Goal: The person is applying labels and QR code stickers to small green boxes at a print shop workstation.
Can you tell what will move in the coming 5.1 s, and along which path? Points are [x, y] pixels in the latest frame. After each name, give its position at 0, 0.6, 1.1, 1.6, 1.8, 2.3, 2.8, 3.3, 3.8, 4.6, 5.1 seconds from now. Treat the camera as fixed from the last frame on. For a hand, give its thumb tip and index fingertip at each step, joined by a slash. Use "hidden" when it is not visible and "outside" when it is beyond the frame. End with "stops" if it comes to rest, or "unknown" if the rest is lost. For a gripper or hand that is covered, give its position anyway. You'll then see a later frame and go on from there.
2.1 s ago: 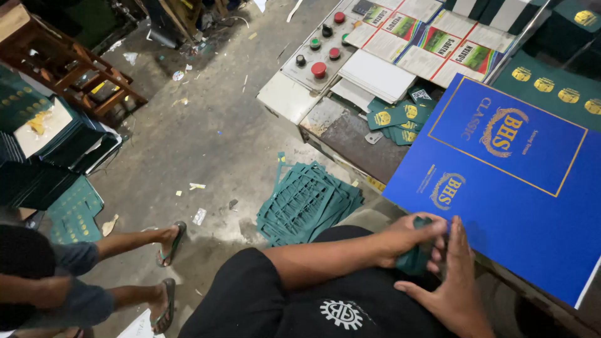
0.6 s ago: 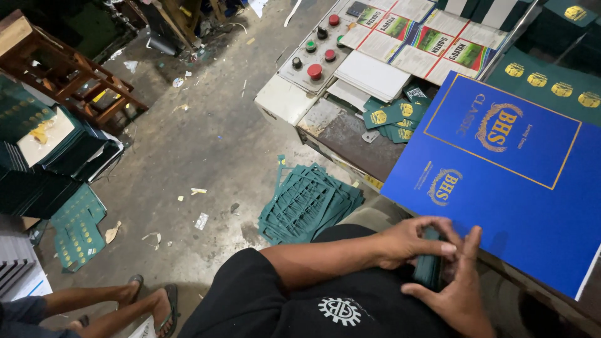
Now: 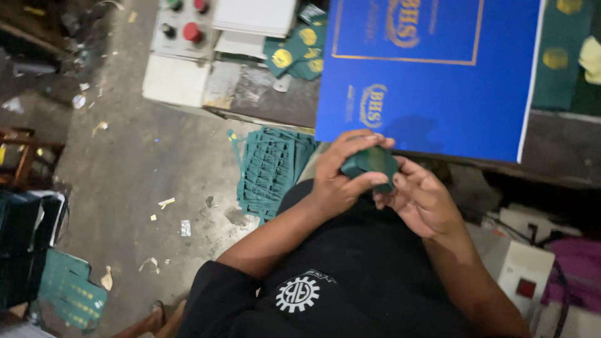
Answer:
small stack of green cards: [372, 167] [373, 165] [361, 185] [353, 184] [351, 184] [349, 184] [355, 182] [377, 167] [385, 164] [390, 155] [401, 138]
left hand: [386, 177]/[377, 139] [345, 128]/[358, 148] [350, 132]/[364, 172] [355, 134]/[365, 174] [356, 134]/[366, 176] [356, 134]/[365, 176] [338, 133]/[354, 165] [354, 151]/[358, 155] [372, 170]/[368, 152] [371, 155]/[374, 150] [384, 135]/[383, 126]
right hand: [403, 174]/[385, 160] [387, 184]/[399, 160] [380, 205]/[376, 192] [383, 201]/[375, 194] [381, 202]/[377, 199] [386, 196]/[375, 192] [387, 187]/[379, 188] [389, 182]/[393, 161] [403, 171]/[409, 150] [410, 169]/[411, 151] [423, 154]/[430, 137]

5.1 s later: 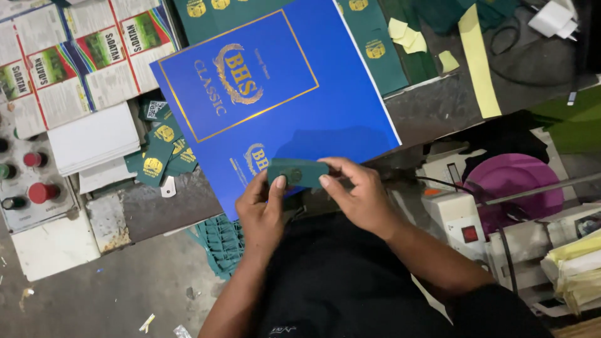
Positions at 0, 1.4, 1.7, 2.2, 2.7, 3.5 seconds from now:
small stack of green cards: [298, 174] outside outside [316, 77] [290, 163] [375, 0]
left hand: [281, 179]/[277, 169] [246, 189]/[251, 181] [246, 189]/[252, 182] [289, 174]/[286, 163] [292, 181]/[277, 172] [266, 182]/[239, 159]
right hand: [322, 181]/[321, 162] outside outside [353, 72]/[347, 55] [315, 173]/[310, 129] [406, 9]/outside

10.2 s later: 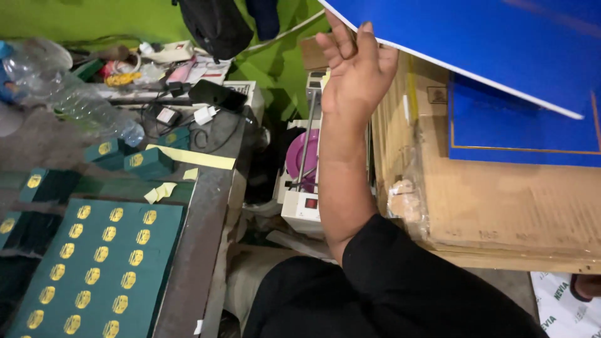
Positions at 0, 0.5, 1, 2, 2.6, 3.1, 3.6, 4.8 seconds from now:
blue BHS printed sheets: [488, 42] [580, 17] [580, 17] hidden hidden hidden hidden hidden
long yellow adhesive strip: [192, 157] [192, 157] [192, 157] [204, 163] [209, 153] [199, 160] [176, 298] outside
right hand: [370, 25]/[373, 10] [397, 38]/[387, 23] [273, 83]/[268, 67] [242, 171]/[242, 155] [240, 161]/[243, 156] [227, 176]/[226, 170] [213, 312]/[206, 305] [223, 323]/[202, 313]

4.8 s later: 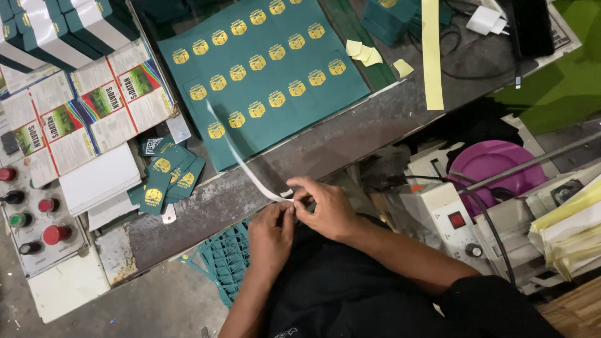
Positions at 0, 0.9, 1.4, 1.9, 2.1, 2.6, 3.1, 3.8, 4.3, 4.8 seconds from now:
long yellow adhesive strip: [239, 160] [227, 163] [233, 169] [227, 162] [236, 159] [261, 139] [265, 100] [265, 87] stops
small yellow backing paper piece: hidden hidden hidden hidden hidden [392, 128] hidden hidden hidden outside
thick stack of green cards: [387, 16] [387, 16] [387, 16] [387, 16] [387, 16] hidden hidden [394, 4] [393, 2] [385, 2]
left hand: [292, 209]/[290, 205] [288, 208]/[283, 206] [285, 215]/[280, 213] [287, 204]/[287, 203] [287, 194]/[291, 199] [281, 182]/[286, 190] [284, 146]/[284, 162] [263, 144]/[266, 155] [262, 151]/[270, 167] [262, 150]/[269, 169]
right hand: [295, 204]/[290, 181] [294, 206]/[299, 189] [301, 197]/[293, 190] [289, 199]/[288, 192] [291, 202]/[289, 197] [399, 126]/[408, 121] [435, 105]/[442, 103] [398, 11]/outside [392, 17]/outside [387, 23]/outside

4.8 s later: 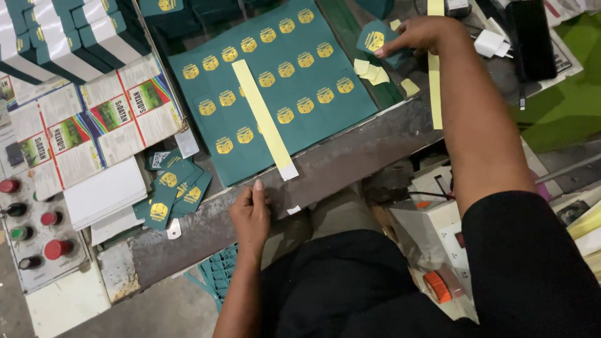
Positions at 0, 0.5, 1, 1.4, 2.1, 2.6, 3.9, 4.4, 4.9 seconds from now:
thick stack of green cards: [379, 43] [377, 46] [318, 67] [253, 135] [256, 132] [257, 129] [272, 251] [271, 220] [281, 248]
left hand: [259, 184]/[265, 202] [258, 185]/[265, 203] [254, 168]/[245, 173] [268, 157]/[229, 110] [267, 155]/[229, 116] [266, 151]/[221, 119] [264, 218]/[278, 233] [270, 210]/[284, 205] [285, 250]/[261, 203]
right hand: [381, 60]/[395, 35] [377, 63]/[392, 30] [326, 94]/[317, 37] [275, 155]/[250, 109] [275, 154]/[270, 99] [276, 149]/[277, 92] unknown

